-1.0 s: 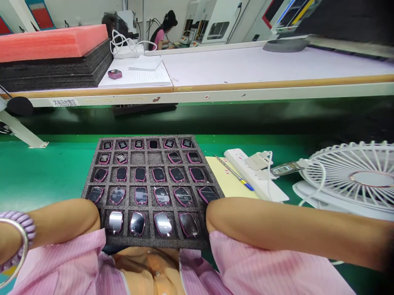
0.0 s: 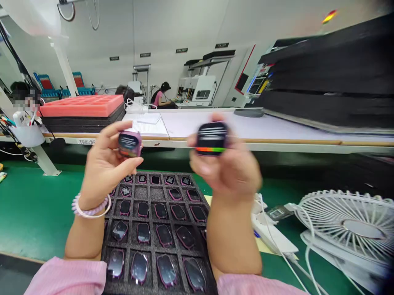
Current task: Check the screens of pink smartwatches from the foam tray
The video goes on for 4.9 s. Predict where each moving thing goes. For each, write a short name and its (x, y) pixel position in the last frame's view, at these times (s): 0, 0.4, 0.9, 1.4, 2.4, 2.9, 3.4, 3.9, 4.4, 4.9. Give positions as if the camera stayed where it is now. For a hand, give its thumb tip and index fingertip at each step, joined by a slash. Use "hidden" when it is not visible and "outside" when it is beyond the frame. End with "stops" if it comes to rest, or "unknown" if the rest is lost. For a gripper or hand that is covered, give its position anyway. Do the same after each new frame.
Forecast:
pink smartwatch: (129, 143) (140, 138) (146, 140) (149, 143) (149, 136) (151, 110) (144, 106) (141, 109) (145, 113) (144, 134)
pink smartwatch: (212, 139) (162, 141) (165, 141) (168, 144) (168, 138) (176, 109) (169, 106) (168, 110) (171, 114) (167, 137)
left hand: (147, 156)/(132, 126) (151, 146)/(141, 127) (147, 147)/(145, 126) (148, 146)/(149, 129) (149, 142)/(151, 121) (152, 117)/(153, 90) (147, 122)/(143, 84) (156, 125)/(144, 86) (152, 127)/(145, 88) (158, 148)/(145, 115)
right hand: (193, 142)/(182, 127) (161, 149)/(158, 131) (163, 151)/(162, 129) (162, 146)/(163, 133) (160, 141)/(164, 127) (175, 107)/(172, 95) (175, 85)/(162, 90) (168, 131)/(162, 93) (167, 132)/(164, 96) (164, 156)/(162, 121)

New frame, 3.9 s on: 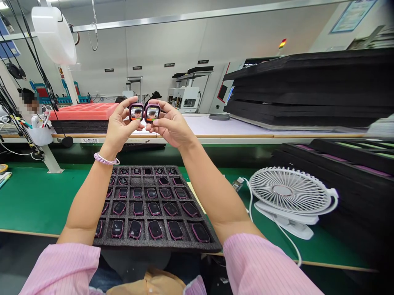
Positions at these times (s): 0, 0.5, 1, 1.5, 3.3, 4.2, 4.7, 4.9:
pink smartwatch: (136, 112) (139, 115) (139, 128) (138, 136) hidden (138, 179) stops
pink smartwatch: (152, 113) (154, 115) (152, 130) (152, 137) (174, 141) (149, 178) stops
left hand: (145, 121)/(138, 99) (143, 124)/(138, 100) (147, 136)/(139, 116) (147, 140)/(140, 126) unknown
right hand: (152, 124)/(149, 103) (151, 125)/(150, 105) (151, 140)/(149, 120) (151, 140)/(148, 128) (173, 140)/(169, 138) (148, 183)/(145, 174) (174, 168)/(174, 169) (175, 180)/(180, 181)

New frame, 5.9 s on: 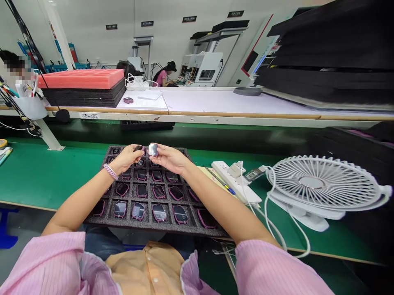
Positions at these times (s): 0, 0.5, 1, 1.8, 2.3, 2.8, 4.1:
pink smartwatch: (143, 152) (140, 157) stops
pink smartwatch: (153, 149) (152, 156) (151, 159) stops
left hand: (145, 154)/(143, 152) (143, 161)/(142, 152) stops
right hand: (152, 148)/(150, 145) (154, 160)/(149, 153) (154, 164)/(146, 157) (155, 165)/(146, 157) (155, 165)/(146, 158) (155, 166)/(146, 158) (154, 163)/(148, 156)

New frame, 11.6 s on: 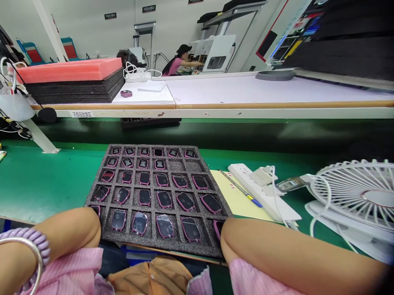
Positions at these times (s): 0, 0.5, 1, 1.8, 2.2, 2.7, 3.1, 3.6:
pink smartwatch: hidden hidden (124, 96) (151, 106) (152, 108) (151, 109) (152, 87) (144, 60)
pink smartwatch: hidden hidden hidden (178, 102) (178, 105) (177, 106) (179, 83) (184, 50)

